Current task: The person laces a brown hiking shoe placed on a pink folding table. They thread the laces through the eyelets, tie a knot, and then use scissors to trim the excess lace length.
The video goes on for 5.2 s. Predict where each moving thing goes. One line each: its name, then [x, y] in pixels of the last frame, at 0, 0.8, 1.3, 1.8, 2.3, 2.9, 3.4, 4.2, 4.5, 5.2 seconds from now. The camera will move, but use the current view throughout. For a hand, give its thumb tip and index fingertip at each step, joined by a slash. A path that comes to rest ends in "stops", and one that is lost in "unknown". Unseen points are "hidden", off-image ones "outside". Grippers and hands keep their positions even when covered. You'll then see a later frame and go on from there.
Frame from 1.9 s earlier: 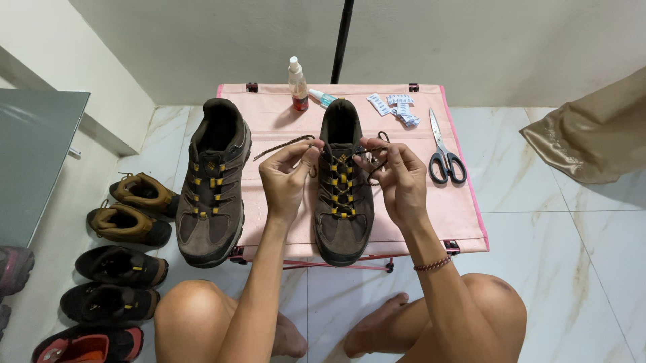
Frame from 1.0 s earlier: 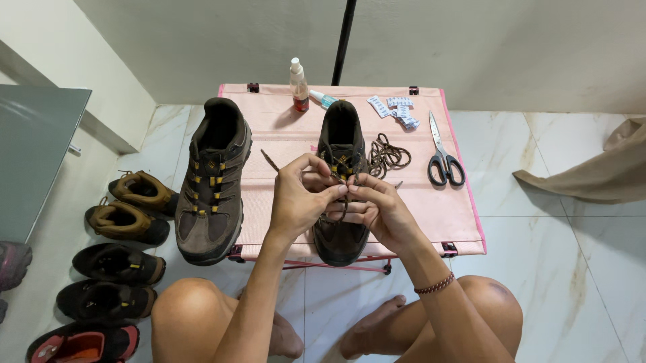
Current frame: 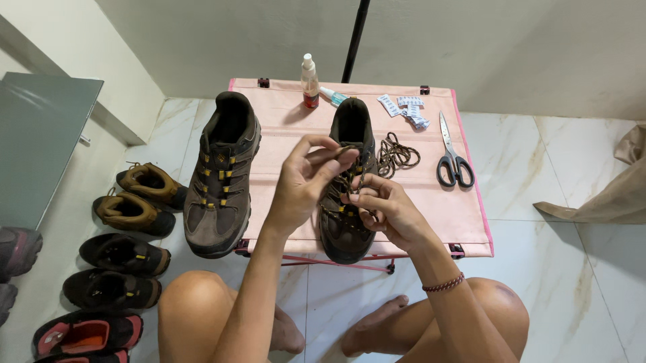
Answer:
brown speckled shoelace threaded in shoe: [347, 175] [348, 181] [347, 180] [348, 170] [349, 168] [351, 158] stops
left hand: [342, 167]/[341, 153] [339, 196]/[348, 165] [318, 185]/[326, 143] [265, 168]/[287, 167] [336, 197]/[338, 167] [311, 160]/[321, 158] [341, 162]/[337, 156] [317, 157]/[322, 160] [336, 164]/[336, 170] [325, 158]/[323, 174]
right hand: [353, 203]/[354, 192] [367, 192]/[361, 186] [367, 190]/[360, 184] [402, 182]/[386, 181] [384, 189]/[381, 175] [387, 169]/[384, 164] [367, 164]/[366, 151] [389, 161]/[386, 159] [375, 171]/[372, 167] [398, 156]/[394, 164]

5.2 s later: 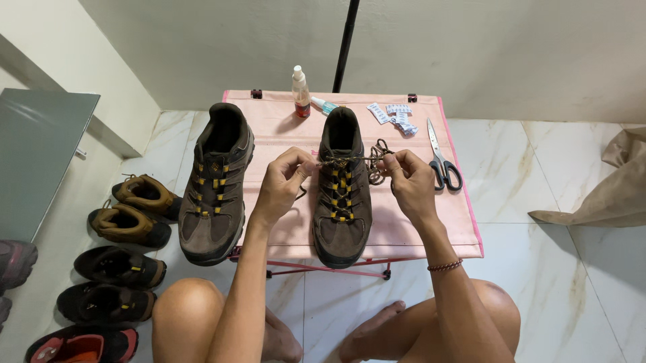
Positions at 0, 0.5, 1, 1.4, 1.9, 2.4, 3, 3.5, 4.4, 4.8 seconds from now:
left hand: [315, 164]/[314, 181] [336, 166]/[337, 161] [338, 165]/[329, 170] [349, 173]/[351, 165] [346, 171]/[345, 163] [352, 186]/[359, 182] [343, 181]/[348, 164] [339, 182]/[337, 150] [311, 165]/[296, 163] [307, 166]/[286, 165]
right hand: [387, 161]/[383, 169] [357, 168]/[352, 166] [346, 173]/[345, 161] [350, 169]/[353, 163] [347, 173]/[346, 167] [352, 165]/[349, 164] [347, 172]/[345, 168] [349, 178]/[346, 177] [363, 169]/[360, 167] [367, 171]/[364, 170]

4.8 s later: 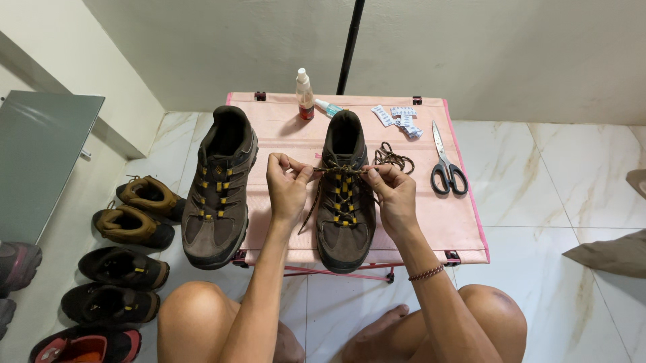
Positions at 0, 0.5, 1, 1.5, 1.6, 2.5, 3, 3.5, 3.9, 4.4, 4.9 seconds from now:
left hand: [311, 169]/[290, 167] [313, 177]/[301, 174] [339, 181]/[328, 175] [338, 181]/[332, 180] [337, 180]/[331, 187] [337, 170]/[331, 184] [341, 172]/[347, 170] [314, 174]/[325, 176] [328, 173]/[326, 173] [323, 172]/[324, 178] [320, 172]/[322, 178]
right hand: [371, 173]/[369, 172] [375, 179]/[370, 174] [364, 197]/[367, 192] [376, 178]/[375, 177] [377, 177]/[378, 180] [364, 172]/[365, 187] [366, 171]/[374, 162] [356, 174]/[363, 170] [358, 179]/[359, 173] [369, 180]/[366, 181] [369, 179]/[368, 181]

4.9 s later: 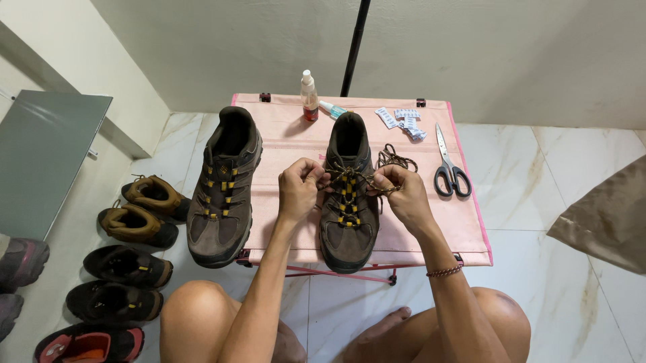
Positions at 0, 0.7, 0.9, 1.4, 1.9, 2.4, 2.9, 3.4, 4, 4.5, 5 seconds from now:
left hand: [325, 171]/[327, 177] [331, 171]/[335, 180] [347, 174]/[355, 177] [360, 173]/[357, 172] [352, 170]/[341, 175] [354, 174]/[357, 171] [356, 179]/[353, 158] [349, 178]/[360, 176] [355, 183]/[365, 177] [351, 184]/[360, 169] [355, 190]/[345, 179]
right hand: [374, 179]/[372, 182] [389, 175]/[388, 193] [390, 169]/[378, 182] [362, 174]/[363, 171] [355, 175]/[362, 166] [351, 185]/[356, 171] [357, 177]/[354, 171] [358, 172]/[353, 171] [358, 175]/[354, 173] [357, 183]/[352, 182] [363, 178]/[355, 178]

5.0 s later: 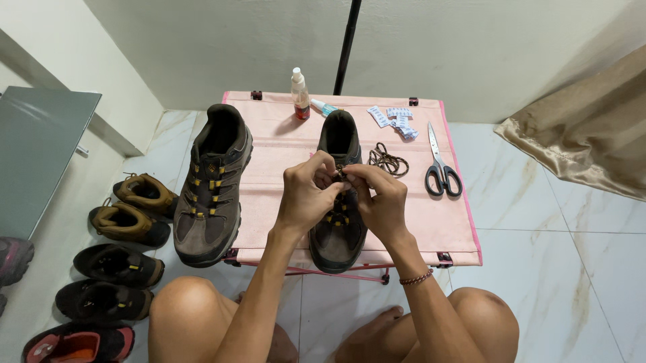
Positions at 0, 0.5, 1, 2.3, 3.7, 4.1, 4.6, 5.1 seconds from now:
brown hiking shoe with laces: [338, 193] [338, 193] [338, 193] [339, 191] [328, 173] [328, 171] [331, 171] [330, 166]
black-handled scissors: [438, 165] [438, 165] [438, 165] [438, 165] [442, 161] [443, 165] [416, 192] [419, 204]
brown speckled shoelace threaded in shoe: [340, 175] [336, 172] [338, 173] [340, 173] [325, 155] [323, 154] [328, 151] [323, 145]
left hand: [344, 190]/[334, 180] [321, 176]/[309, 171] [311, 179]/[301, 175] [360, 214]/[316, 167] [333, 194]/[296, 175] [334, 192]/[305, 192] [357, 191]/[333, 196] [342, 179]/[325, 176]
right hand: [353, 179]/[344, 178] [360, 176]/[356, 175] [374, 179]/[369, 179] [381, 187]/[375, 183] [438, 183]/[443, 177] [438, 185]/[452, 181] [412, 211]/[408, 199] [417, 223]/[413, 217]

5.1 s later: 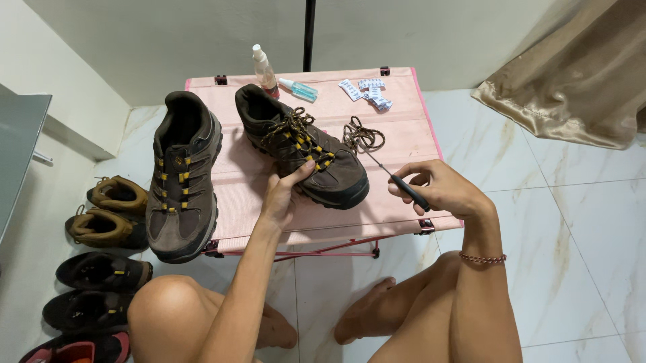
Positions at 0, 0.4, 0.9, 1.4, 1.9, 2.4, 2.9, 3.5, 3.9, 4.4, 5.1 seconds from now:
brown hiking shoe with laces: [303, 149] [306, 151] [304, 151] [303, 151] [303, 152] [303, 151] [299, 156] [296, 162] [298, 164] [299, 168] [321, 180]
black-handled scissors: [392, 178] [391, 183] [388, 187] [391, 182] [383, 187] [387, 180] [382, 177] [375, 184] [373, 181] [394, 150] [391, 163]
brown speckled shoelace threaded in shoe: [294, 128] [299, 131] [298, 131] [294, 131] [294, 132] [293, 132] [284, 136] [276, 147] [277, 146] [273, 153] [303, 165]
left hand: [316, 162]/[300, 161] [317, 162]/[301, 161] [317, 162]/[301, 163] [316, 164]/[303, 164] [316, 167]/[304, 164] [315, 170]/[307, 167] [313, 170]/[312, 167] [314, 188]/[313, 177] [317, 192]/[318, 177] [294, 196]/[306, 176] [292, 217]/[318, 189]
right hand: [393, 198]/[391, 192] [392, 206]/[393, 203] [389, 212]/[392, 211] [391, 208]/[391, 200] [380, 211]/[385, 205] [385, 204]/[386, 198] [381, 204]/[385, 189] [376, 222]/[385, 198] [378, 214]/[385, 193] [391, 185]/[404, 166] [391, 177]/[403, 170]

